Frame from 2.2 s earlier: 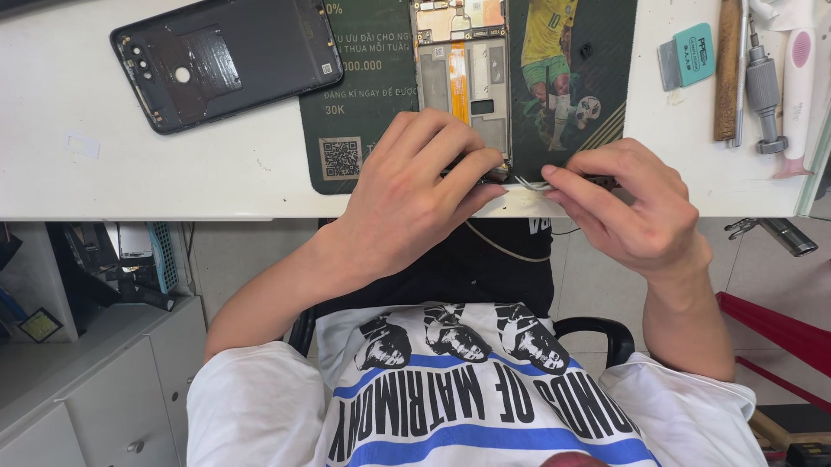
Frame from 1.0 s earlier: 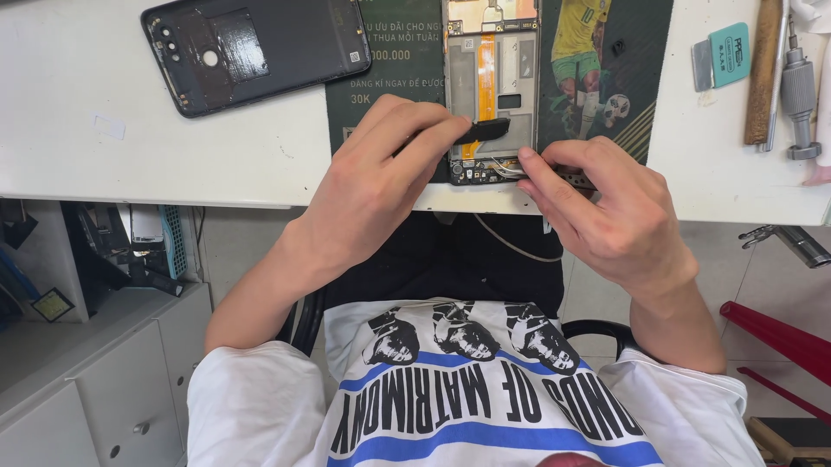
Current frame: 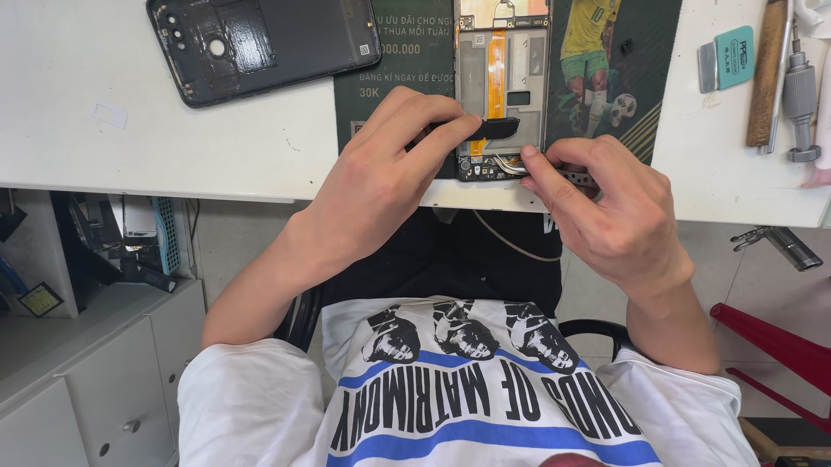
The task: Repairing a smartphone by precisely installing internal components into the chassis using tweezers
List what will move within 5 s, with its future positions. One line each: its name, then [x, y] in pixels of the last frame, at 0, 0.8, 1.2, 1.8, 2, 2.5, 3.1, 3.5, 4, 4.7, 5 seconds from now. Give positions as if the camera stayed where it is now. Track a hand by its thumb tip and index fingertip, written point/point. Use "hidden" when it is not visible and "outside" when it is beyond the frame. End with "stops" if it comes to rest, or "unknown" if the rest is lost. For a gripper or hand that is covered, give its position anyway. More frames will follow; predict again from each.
curved metal tweezers: [564, 176] [565, 181] [566, 180] [572, 179] [577, 181] [580, 180] [574, 216] [567, 213] [564, 208] [567, 158] [561, 158]
black plastic speaker cover: [486, 130] [488, 134] [492, 139] [489, 184] [487, 186] [499, 173] [511, 195] [506, 185] [508, 171] [512, 169] [514, 166]
left hand: [442, 126]/[472, 121] [447, 131]/[474, 125] [446, 138]/[475, 133] [465, 194]/[471, 192] [463, 194]/[467, 192] [472, 197]/[479, 188] [488, 188]/[495, 178] [487, 186]/[496, 171] [483, 194]/[491, 173] [479, 178]/[486, 173] [486, 174]/[490, 169]
right hand: [530, 162]/[527, 147] [533, 167]/[534, 153] [535, 170]/[536, 153] [539, 171]/[538, 152] [544, 174]/[543, 157] [572, 174]/[569, 158] [520, 217]/[546, 181] [522, 194]/[536, 171] [525, 186]/[535, 170] [553, 158]/[545, 128] [548, 154]/[540, 131]

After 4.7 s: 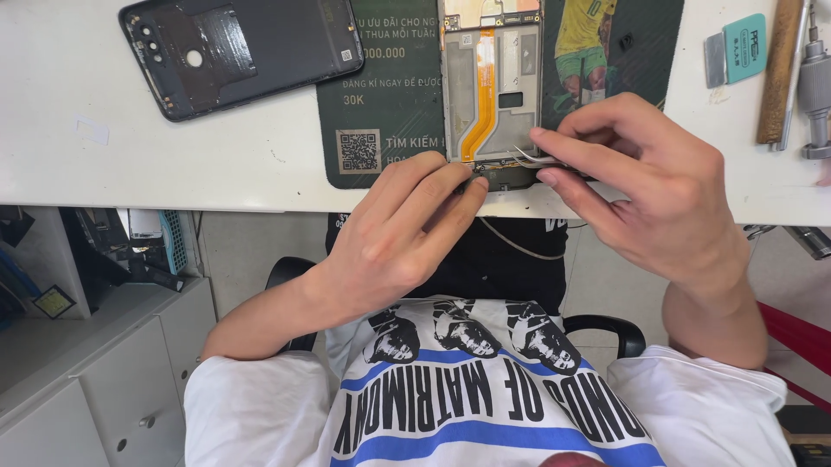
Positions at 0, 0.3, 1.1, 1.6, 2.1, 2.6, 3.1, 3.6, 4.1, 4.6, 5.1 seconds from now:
curved metal tweezers: [561, 162] [555, 161] [551, 181] [547, 182] [546, 182] [545, 182] [548, 179] [554, 186] [567, 194] [562, 198] [555, 188]
black plastic speaker cover: [501, 178] [503, 174] [500, 168] stops
left hand: [467, 188]/[474, 183] [474, 184]/[477, 178] [480, 182]/[483, 172] [473, 177]/[477, 168] [465, 172]/[474, 165] [456, 160]/[467, 160] [466, 162]/[475, 159] [479, 171]/[477, 158] [467, 173]/[475, 160] [466, 177]/[478, 162] [481, 197]/[495, 163]
right hand: [547, 161]/[537, 131] [542, 157]/[533, 133] [533, 177]/[535, 160] [533, 174]/[534, 159] [537, 174]/[534, 160] [539, 169]/[531, 158] [543, 161]/[536, 154] [537, 165]/[540, 154] [550, 173]/[546, 157] [544, 175]/[540, 161] [535, 169]/[534, 155]

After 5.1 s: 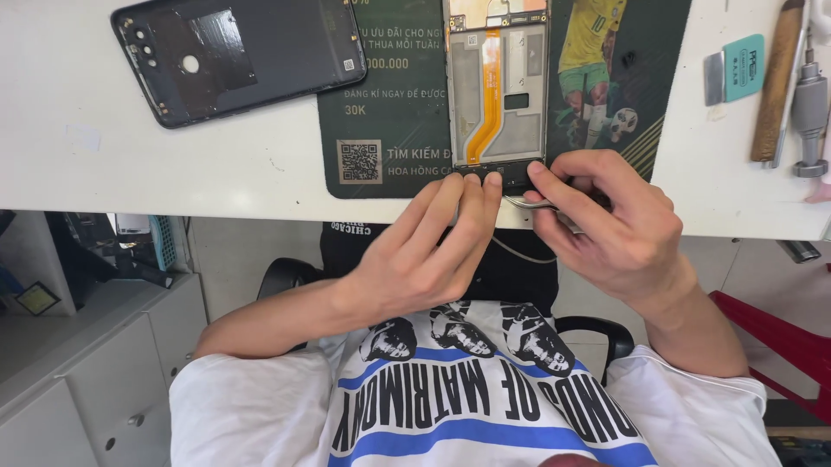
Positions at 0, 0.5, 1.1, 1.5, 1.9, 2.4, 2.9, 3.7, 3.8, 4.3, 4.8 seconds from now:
open phone chassis with orange flex cable: [497, 75] [497, 75] [497, 75] [497, 75] [497, 75] [497, 75] [497, 75] [515, 80] [522, 74] [571, 84] [582, 140]
curved metal tweezers: [556, 202] [569, 200] [573, 195] [567, 197] [560, 198] [558, 199] [553, 201] [566, 206] [555, 208] [553, 213] [704, 133]
left hand: [483, 212]/[498, 178] [483, 211]/[503, 179] [508, 243]/[491, 192] [450, 211]/[452, 189] [459, 200]/[459, 181] [449, 194]/[448, 184] [442, 195]/[442, 183] [495, 218]/[468, 146] [501, 200]/[476, 134] [485, 198]/[480, 136] [475, 184]/[481, 150]
right hand: [536, 183]/[536, 169] [548, 185]/[549, 163] [547, 172]/[550, 155] [538, 166]/[541, 160] [537, 176]/[539, 161] [533, 178]/[539, 162] [533, 175]/[535, 162] [541, 181]/[548, 163] [532, 182]/[539, 165] [526, 186]/[531, 176] [662, 114]/[664, 86]

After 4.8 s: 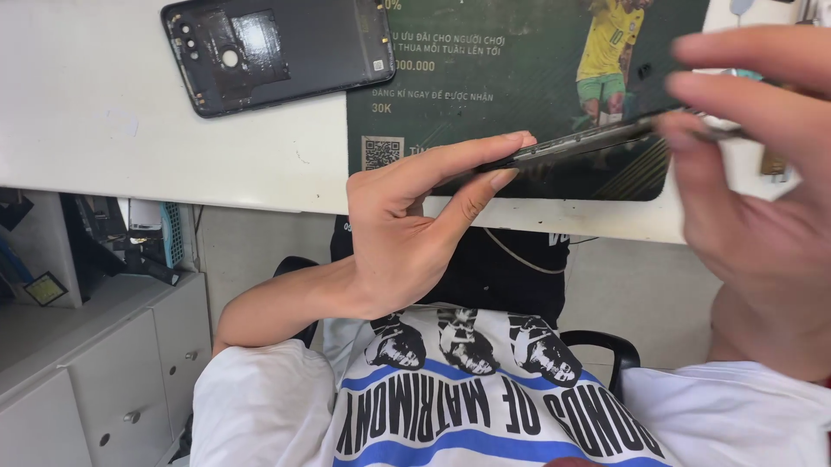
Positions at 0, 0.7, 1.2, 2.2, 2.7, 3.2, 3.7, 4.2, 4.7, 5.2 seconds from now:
open phone chassis with orange flex cable: [604, 137] [549, 157] [547, 153] [535, 95] [503, 91] [497, 84] [518, 59] stops
curved metal tweezers: [721, 134] [595, 151] [593, 145] [563, 219] [562, 217] [582, 203] [602, 167] [602, 163] [605, 160] [623, 161]
black plastic speaker cover: hidden hidden hidden [478, 184] [491, 187] [513, 179] [524, 151] stops
left hand: [499, 176]/[508, 143] [505, 165]/[520, 152] [511, 166]/[525, 143] [444, 162]/[432, 117] [468, 195]/[468, 147] [507, 180]/[494, 148] [522, 149]/[518, 142] stops
right hand: [681, 116]/[683, 90] [566, 121]/[568, 127] [566, 125]/[570, 123] [501, 218]/[537, 175] [514, 197]/[532, 177] [585, 195]/[574, 171] [619, 157]/[605, 148] [619, 154]/[601, 147] [613, 149]/[601, 142] [617, 142]/[598, 141]

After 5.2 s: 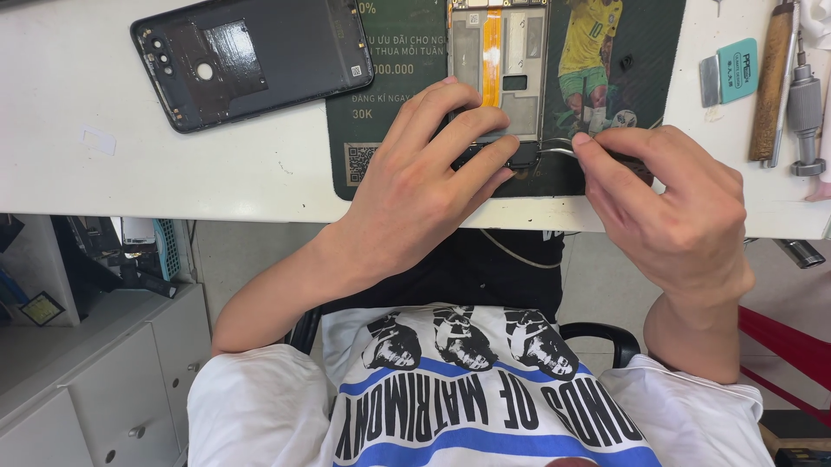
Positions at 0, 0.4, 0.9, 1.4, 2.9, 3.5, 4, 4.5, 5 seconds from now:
curved metal tweezers: [608, 157] [585, 140] [591, 139] [585, 139] [521, 189] [526, 193] [529, 193] [610, 194] [604, 205]
black plastic speaker cover: [512, 154] [512, 154] [512, 154] [512, 154] [512, 154] [512, 154] [512, 154] [500, 163] [511, 209]
left hand: [509, 148]/[503, 145] [509, 149]/[503, 144] [506, 151]/[503, 144] [507, 152]/[502, 147] [468, 178]/[462, 142] [473, 167]/[465, 150] [465, 165]/[468, 147] [467, 154]/[464, 152] [486, 212]/[485, 205]
right hand: [601, 137]/[582, 138] [593, 138]/[585, 135] [589, 110]/[582, 132] [586, 137]/[579, 132] [501, 185]/[492, 176] [503, 182]/[502, 175] [507, 182]/[507, 173] [574, 179]/[584, 170] [536, 213]/[551, 185]

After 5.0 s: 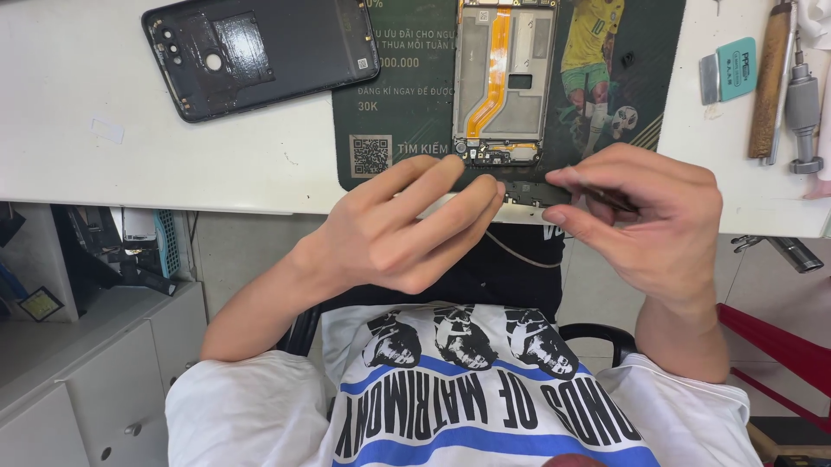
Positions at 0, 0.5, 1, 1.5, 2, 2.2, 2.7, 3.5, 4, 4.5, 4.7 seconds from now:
curved metal tweezers: [608, 198] [703, 161] [698, 162] [694, 165] [692, 165] [677, 176] [675, 163] [675, 159] [682, 153] [677, 153] [675, 152]
black plastic speaker cover: [517, 198] [643, 136] [634, 135] [624, 139] [624, 138] [607, 157] [602, 142] [604, 140] [613, 117] stops
left hand: [492, 201]/[491, 195] [471, 113]/[467, 154] [498, 134]/[470, 185] [501, 116]/[479, 159] [460, 116]/[466, 128] [465, 147]/[459, 148] [453, 129]/[474, 148] [474, 123]/[471, 163] [509, 133]/[481, 162] [512, 122]/[504, 136] [513, 120]/[510, 129]
right hand: [540, 207]/[555, 179] [654, 144]/[677, 132] [650, 146]/[675, 134] [640, 149]/[663, 136] [640, 150]/[663, 135] [618, 165]/[642, 144] [616, 150]/[641, 134] [620, 146]/[645, 132] [632, 128]/[653, 121] [630, 131]/[651, 128] [628, 133]/[648, 129]

